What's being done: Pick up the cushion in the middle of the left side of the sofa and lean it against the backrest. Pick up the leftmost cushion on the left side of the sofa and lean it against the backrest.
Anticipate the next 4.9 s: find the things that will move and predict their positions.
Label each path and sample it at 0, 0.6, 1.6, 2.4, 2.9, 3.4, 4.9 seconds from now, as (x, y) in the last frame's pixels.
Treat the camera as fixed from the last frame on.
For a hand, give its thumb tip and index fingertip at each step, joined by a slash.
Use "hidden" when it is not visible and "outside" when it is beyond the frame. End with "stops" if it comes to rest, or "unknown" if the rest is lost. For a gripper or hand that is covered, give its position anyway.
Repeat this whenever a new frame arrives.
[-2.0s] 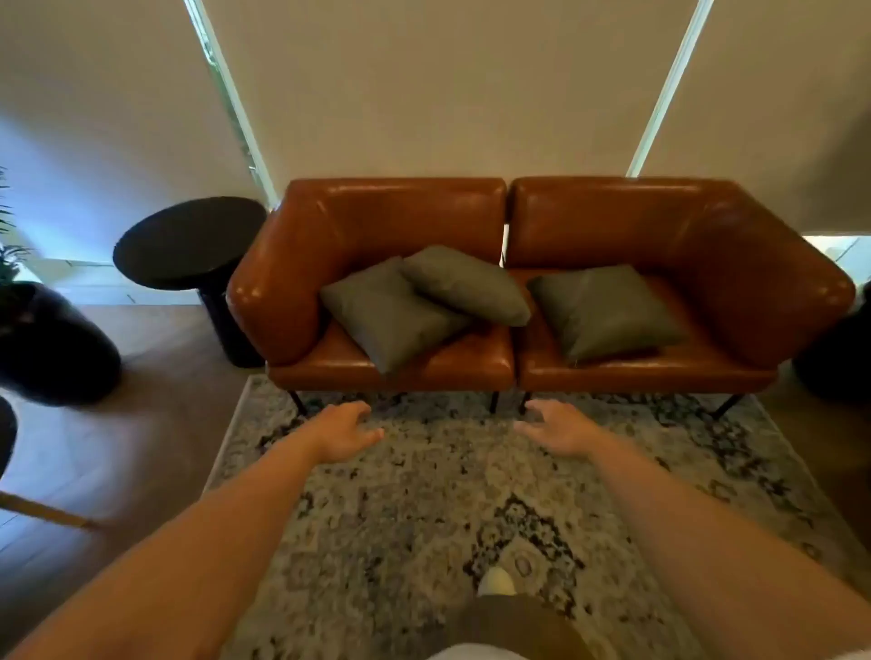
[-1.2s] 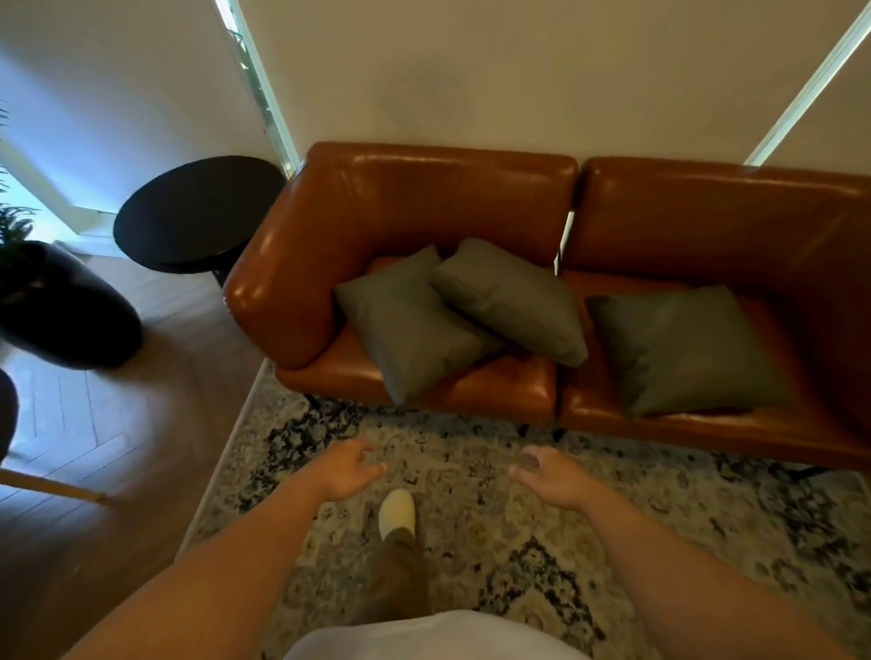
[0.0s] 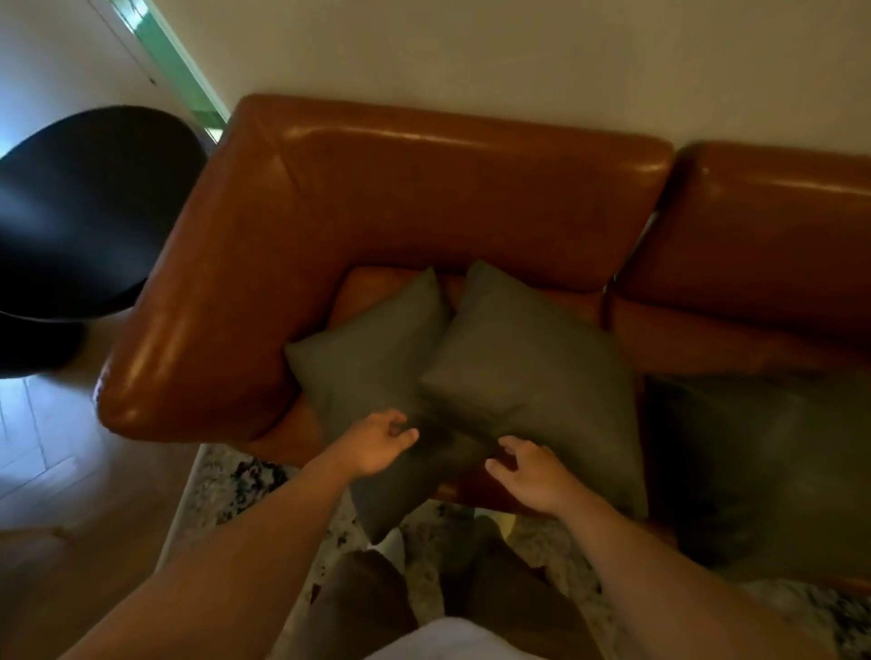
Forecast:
gray-green square cushion: (538, 377) (539, 379) (602, 306) (607, 275) (622, 251) (625, 264) (619, 263)
gray-green square cushion: (381, 392) (381, 392) (381, 392) (381, 392) (381, 392) (381, 392) (407, 400)
left hand: (415, 431)/(404, 421) (453, 335)/(456, 350) (510, 256)/(509, 272) (548, 255)/(508, 247) (569, 252)/(542, 244) (558, 247)/(541, 244) (323, 387)/(326, 411)
right hand: (486, 456)/(499, 435) (462, 436)/(504, 379) (613, 313)/(643, 285) (675, 311)/(721, 282) (696, 277)/(737, 237) (694, 304)/(735, 279) (471, 358)/(489, 364)

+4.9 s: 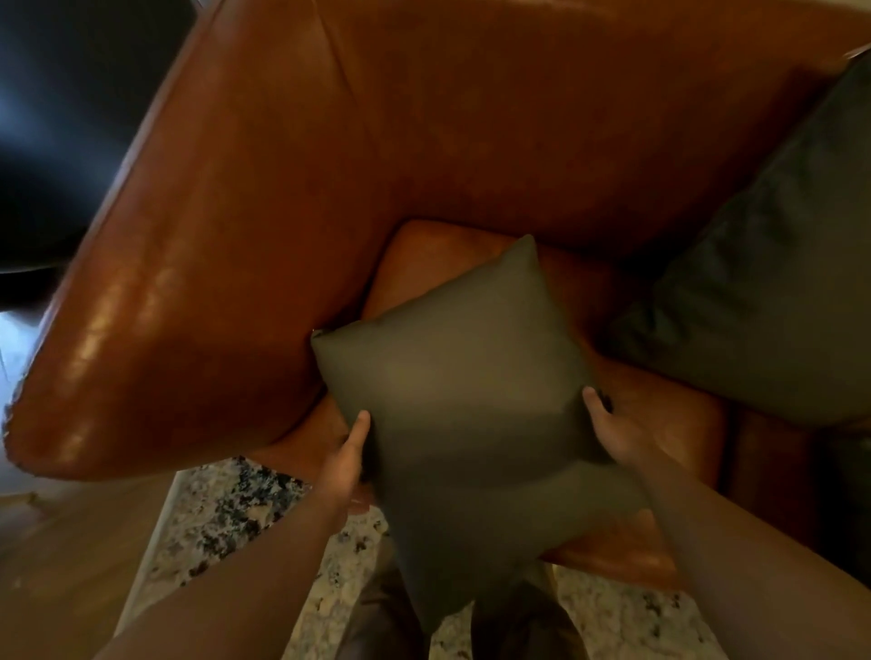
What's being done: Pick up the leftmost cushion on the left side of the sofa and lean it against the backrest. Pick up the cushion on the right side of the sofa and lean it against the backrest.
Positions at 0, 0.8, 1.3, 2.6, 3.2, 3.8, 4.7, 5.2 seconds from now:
gray-green square cushion: (474, 419) (492, 384) (488, 189) (493, 160) (698, 316) stops
gray-green square cushion: (847, 497) (847, 497) (847, 497) (847, 497) (847, 497) (847, 497) (847, 497) (865, 526)
left hand: (369, 410)/(365, 432) (318, 266)/(348, 304) (344, 160)/(350, 165) (372, 78)/(357, 96) (489, 294)/(489, 296) (624, 529)/(630, 533) outside outside
right hand: (588, 384)/(602, 387) (708, 329)/(673, 358) (722, 180)/(698, 183) (598, 170)/(657, 157) (637, 347)/(638, 347) (793, 599)/(761, 581) outside outside

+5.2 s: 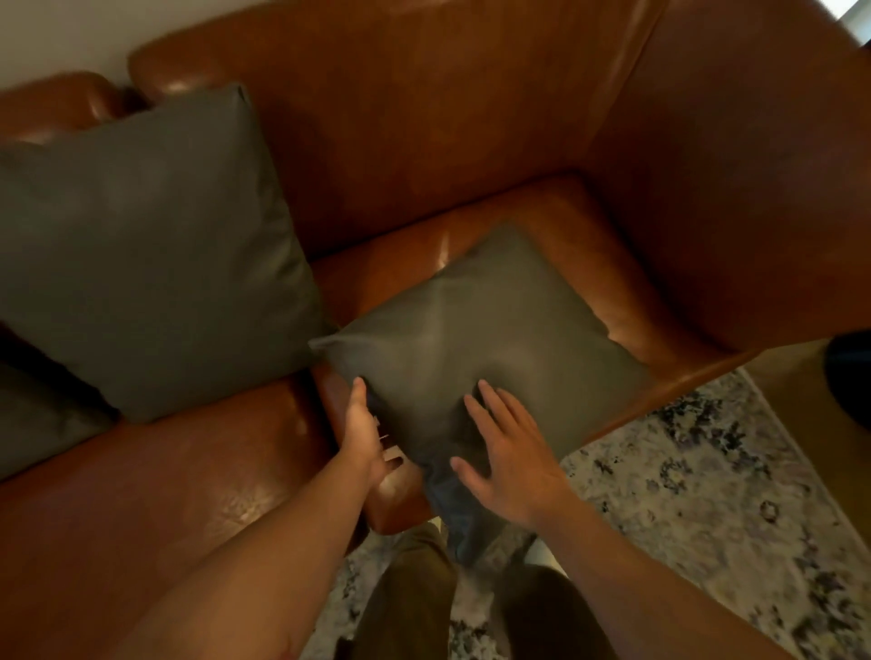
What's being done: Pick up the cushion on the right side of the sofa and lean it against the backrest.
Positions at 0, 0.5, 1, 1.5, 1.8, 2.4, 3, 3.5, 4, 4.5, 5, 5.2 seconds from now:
gray-green square cushion: (483, 367) (522, 326) (570, 277) (521, 246) (489, 166) (488, 151) (529, 155) (522, 161) (515, 155) (509, 158) (509, 140) (514, 152)
left hand: (363, 375)/(394, 401) (493, 271)/(447, 301) (618, 159)/(509, 206) (476, 160)/(417, 193) (438, 160)/(393, 173) (450, 104)/(376, 110) (527, 95)/(454, 120) (512, 126)/(467, 194) (511, 120)/(472, 176) (467, 170)/(481, 199) (463, 153)/(479, 184) (481, 160)/(473, 211)
right hand: (452, 455)/(468, 389) (584, 395)/(582, 315) (656, 407)/(728, 299) (694, 274)/(708, 198) (613, 140)/(622, 104) (626, 60)/(625, 56) (677, 45)/(655, 63) (649, 125)/(644, 142) (622, 125)/(620, 142) (641, 112)/(615, 150) (642, 99)/(615, 130) (653, 134)/(622, 164)

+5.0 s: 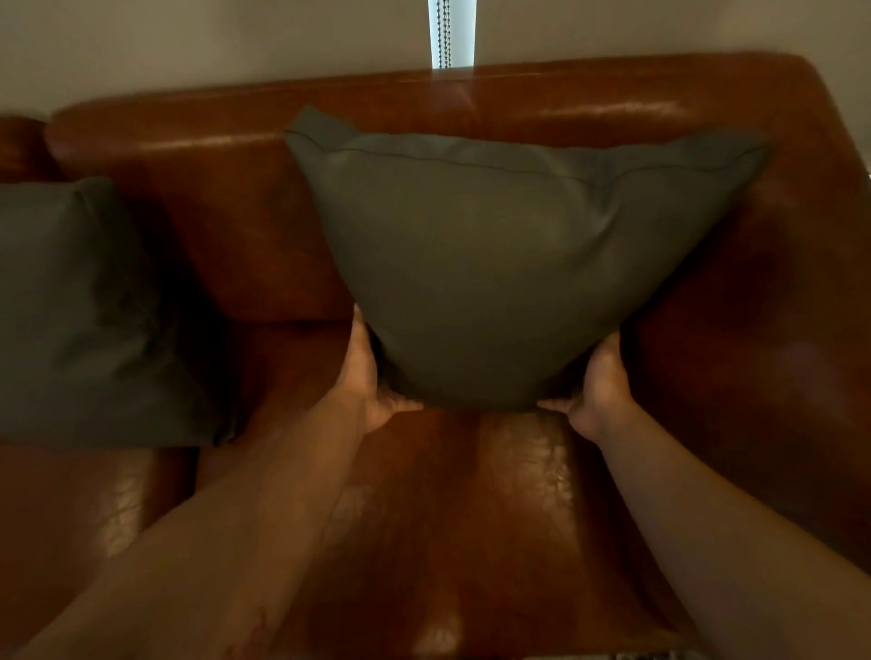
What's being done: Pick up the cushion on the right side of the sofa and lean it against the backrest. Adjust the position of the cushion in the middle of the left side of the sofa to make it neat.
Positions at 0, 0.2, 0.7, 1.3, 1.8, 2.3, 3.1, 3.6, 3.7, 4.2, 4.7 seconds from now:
gray-green square cushion: (88, 316) (88, 316) (88, 316) (88, 316) (88, 316) (88, 316) (125, 299) (122, 274) (140, 261) (203, 314) (202, 319)
gray-green square cushion: (497, 265) (498, 280) (490, 275) (494, 264) (510, 294) stops
left hand: (363, 302)/(401, 326) (364, 325)/(383, 354) (368, 309)/(385, 330) (411, 263)/(415, 310) (367, 349)/(380, 359) (134, 447)/(176, 450) outside outside outside outside outside
right hand: (612, 306)/(590, 317) (618, 350)/(588, 359) (598, 314)/(597, 326) (577, 277)/(591, 313) (547, 339)/(576, 356) (281, 425)/(322, 418) (75, 327)/(150, 317) outside/(61, 243) outside/(49, 207) (8, 326)/(16, 259) (118, 350)/(203, 322)

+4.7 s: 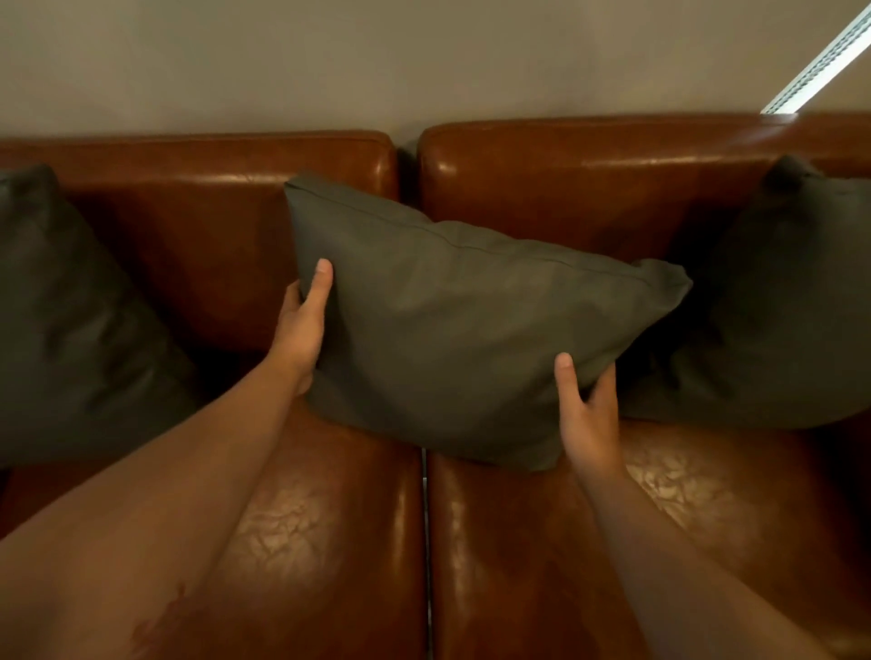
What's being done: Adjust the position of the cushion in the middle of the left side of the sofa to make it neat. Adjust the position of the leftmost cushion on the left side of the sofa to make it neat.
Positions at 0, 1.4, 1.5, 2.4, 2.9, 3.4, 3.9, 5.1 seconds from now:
gray-green square cushion: (463, 331) (445, 289) (427, 288) (431, 288) (440, 290) (462, 305) stops
gray-green square cushion: (61, 327) (61, 327) (61, 327) (61, 327) (61, 327) (61, 327) (61, 327) (80, 322)
left hand: (322, 252)/(310, 266) (356, 284)/(314, 256) (347, 287)/(300, 258) (348, 306)/(294, 290) (325, 338)/(355, 362) (242, 464)/(260, 455) outside outside
right hand: (559, 354)/(596, 331) (490, 326)/(579, 258) (479, 321)/(564, 249) (482, 333)/(564, 294) (523, 339)/(517, 357) (348, 432)/(373, 424) (117, 426)/(171, 411) (62, 330)/(128, 323)

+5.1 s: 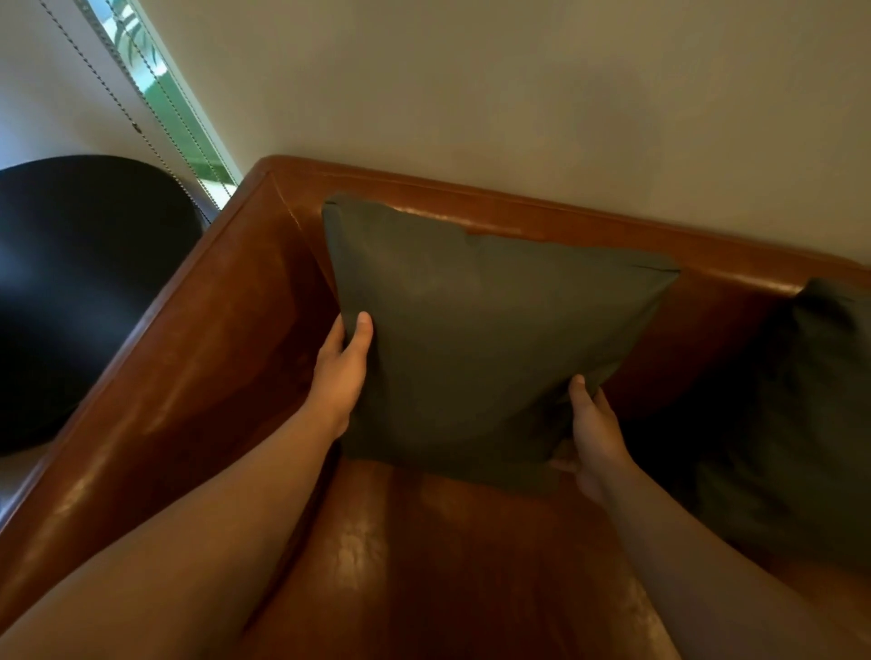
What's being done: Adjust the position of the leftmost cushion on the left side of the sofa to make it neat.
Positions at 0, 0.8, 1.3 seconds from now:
gray-green square cushion: (476, 347) (465, 332) (458, 335)
left hand: (365, 311)/(362, 300) (373, 314)/(364, 314) (383, 347)/(357, 370)
right hand: (576, 374)/(585, 374) (566, 374)/(582, 364) (577, 394)/(581, 402)

